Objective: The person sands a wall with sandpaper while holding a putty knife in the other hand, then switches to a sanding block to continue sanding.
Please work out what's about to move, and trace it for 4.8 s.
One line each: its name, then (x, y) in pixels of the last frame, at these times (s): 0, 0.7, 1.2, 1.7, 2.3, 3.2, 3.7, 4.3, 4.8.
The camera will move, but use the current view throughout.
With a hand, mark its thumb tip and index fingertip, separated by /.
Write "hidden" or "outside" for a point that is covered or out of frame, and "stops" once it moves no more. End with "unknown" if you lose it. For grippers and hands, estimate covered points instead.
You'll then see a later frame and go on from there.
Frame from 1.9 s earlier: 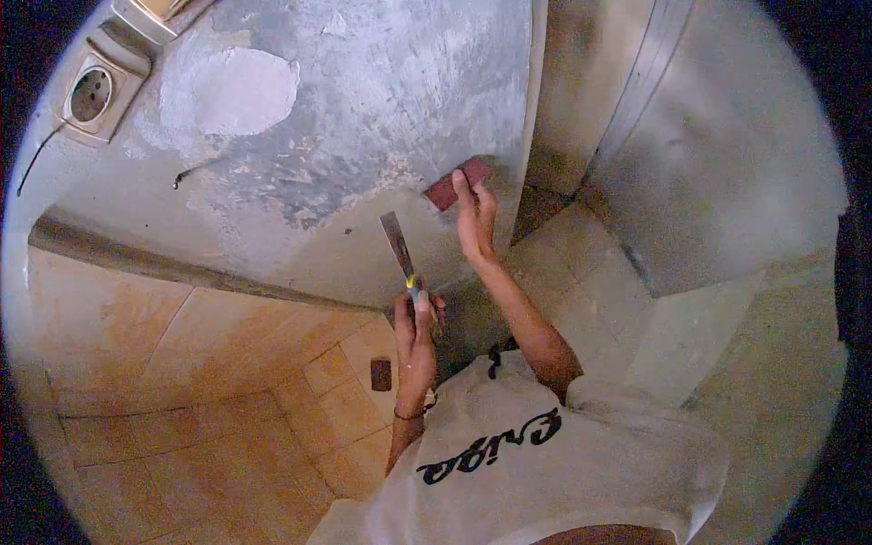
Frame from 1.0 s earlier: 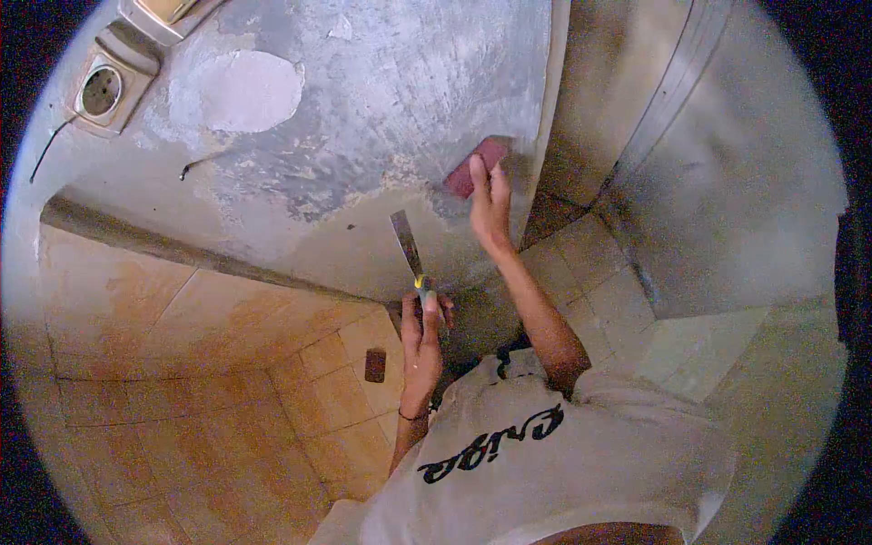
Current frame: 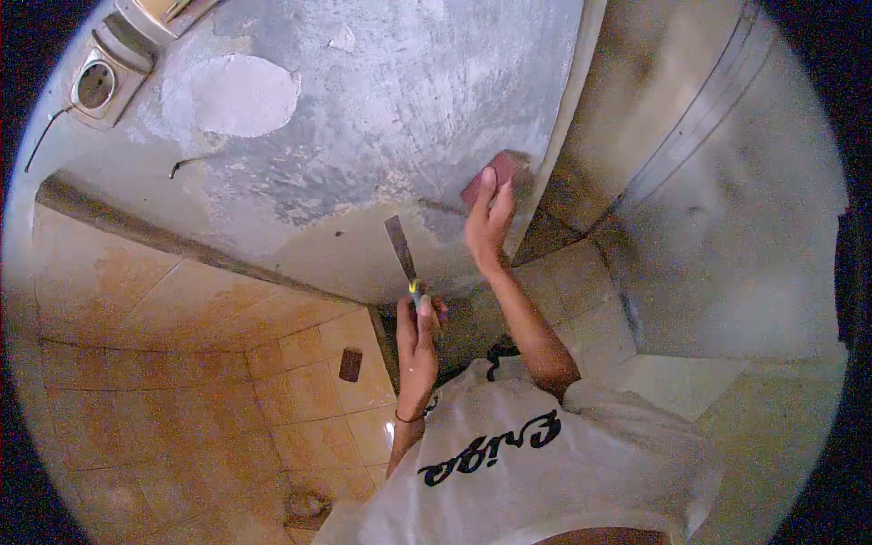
folded reddish-brown sandpaper: (489, 178) (475, 186) (463, 182) (476, 191) (516, 161) (467, 165) (461, 170) (459, 158) (499, 158)
putty knife with gray and yellow handle: (409, 270) (381, 287) (378, 285) (405, 273) (424, 257) (385, 278) (374, 271) (393, 258) (425, 254)
left hand: (422, 304)/(430, 300) (392, 322)/(401, 324) (387, 320)/(398, 316) (418, 311)/(424, 301) (436, 291)/(443, 289) (398, 312)/(404, 308) (386, 306)/(396, 302) (405, 292)/(412, 290) (436, 289)/(441, 289)
right hand: (483, 174)/(479, 170) (468, 180)/(462, 185) (463, 176)/(461, 178) (474, 188)/(471, 180) (520, 151)/(515, 152) (463, 159)/(460, 160) (451, 167)/(455, 164) (452, 155)/(455, 146) (497, 149)/(494, 144)

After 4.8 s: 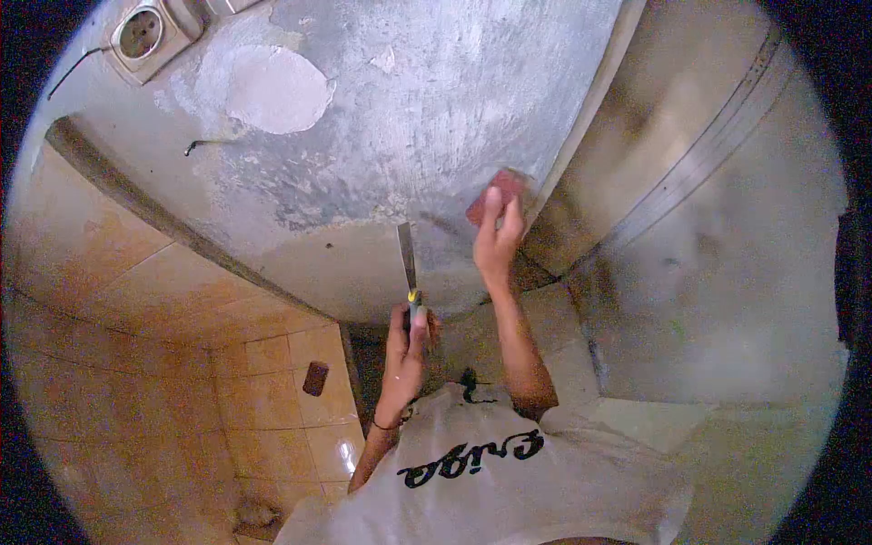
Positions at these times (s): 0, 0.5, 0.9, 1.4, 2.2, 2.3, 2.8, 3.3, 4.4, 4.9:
folded reddish-brown sandpaper: (495, 196) (522, 189) (521, 193) (505, 195) (530, 186) (526, 175) (491, 187) (489, 197) (468, 214) (486, 203)
putty knife with gray and yellow handle: (410, 278) (409, 281) (389, 285) (385, 292) (428, 270) (426, 269) (422, 277) (381, 293) (365, 286) (386, 287)
left hand: (417, 313)/(421, 314) (421, 316)/(426, 317) (401, 318)/(406, 318) (390, 328)/(396, 324) (437, 304)/(441, 304) (437, 303)/(439, 305) (433, 309)/(436, 309) (391, 329)/(398, 325) (367, 324)/(376, 318) (395, 323)/(401, 321)
right hand: (494, 189)/(492, 182) (525, 182)/(518, 184) (524, 185)/(521, 180) (507, 189)/(508, 183) (535, 179)/(527, 177) (530, 172)/(522, 167) (496, 184)/(492, 178) (474, 195)/(470, 192) (468, 207)/(472, 205) (487, 196)/(483, 198)

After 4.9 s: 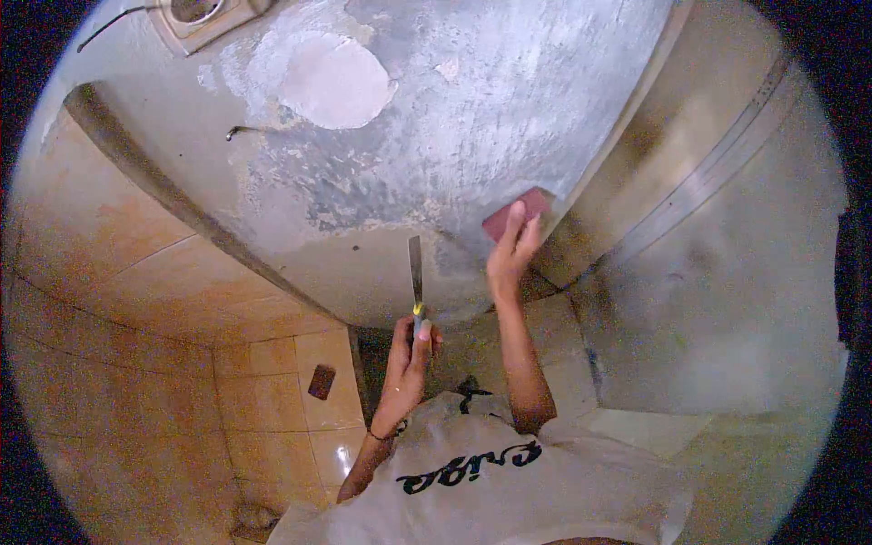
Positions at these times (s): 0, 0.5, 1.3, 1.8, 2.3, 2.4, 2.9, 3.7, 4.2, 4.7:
folded reddish-brown sandpaper: (516, 214) (496, 227) (476, 234) (504, 219) (452, 218) (478, 216) (515, 204) (557, 191) (551, 189) (560, 183)
putty knife with gray and yellow handle: (417, 292) (430, 292) (416, 291) (398, 297) (402, 300) (398, 302) (419, 301) (442, 292) (439, 295) (418, 303)
left hand: (426, 328)/(429, 327) (449, 324)/(449, 323) (427, 327)/(424, 319) (408, 333)/(410, 326) (411, 337)/(412, 334) (407, 339)/(409, 335) (429, 337)/(429, 331) (459, 330)/(453, 317) (452, 332)/(448, 325) (428, 343)/(426, 335)
right hand: (520, 206)/(512, 209) (496, 223)/(492, 222) (474, 232)/(472, 227) (505, 212)/(494, 218) (446, 215)/(445, 218) (474, 211)/(466, 219) (512, 198)/(505, 196) (559, 184)/(547, 187) (567, 179)/(557, 179) (566, 171)/(554, 186)

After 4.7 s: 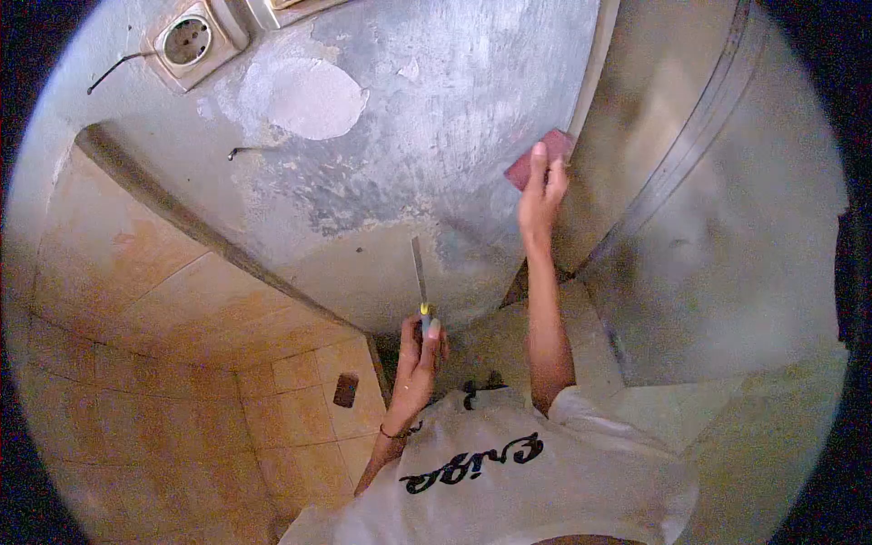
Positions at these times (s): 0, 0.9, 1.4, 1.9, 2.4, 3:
folded reddish-brown sandpaper: (538, 159) (552, 152) (509, 166) (452, 189) (417, 193) (400, 186)
putty knife with gray and yellow handle: (422, 292) (429, 286) (427, 279) (411, 295) (374, 315) (343, 322)
left hand: (436, 327)/(434, 322) (445, 322)/(444, 318) (447, 312)/(447, 315) (431, 329)/(430, 324) (391, 349)/(391, 343) (358, 355)/(363, 351)
right hand: (541, 147)/(533, 163) (553, 139)/(541, 150) (505, 158)/(498, 171) (444, 187)/(445, 189) (408, 182)/(413, 185) (392, 177)/(395, 180)

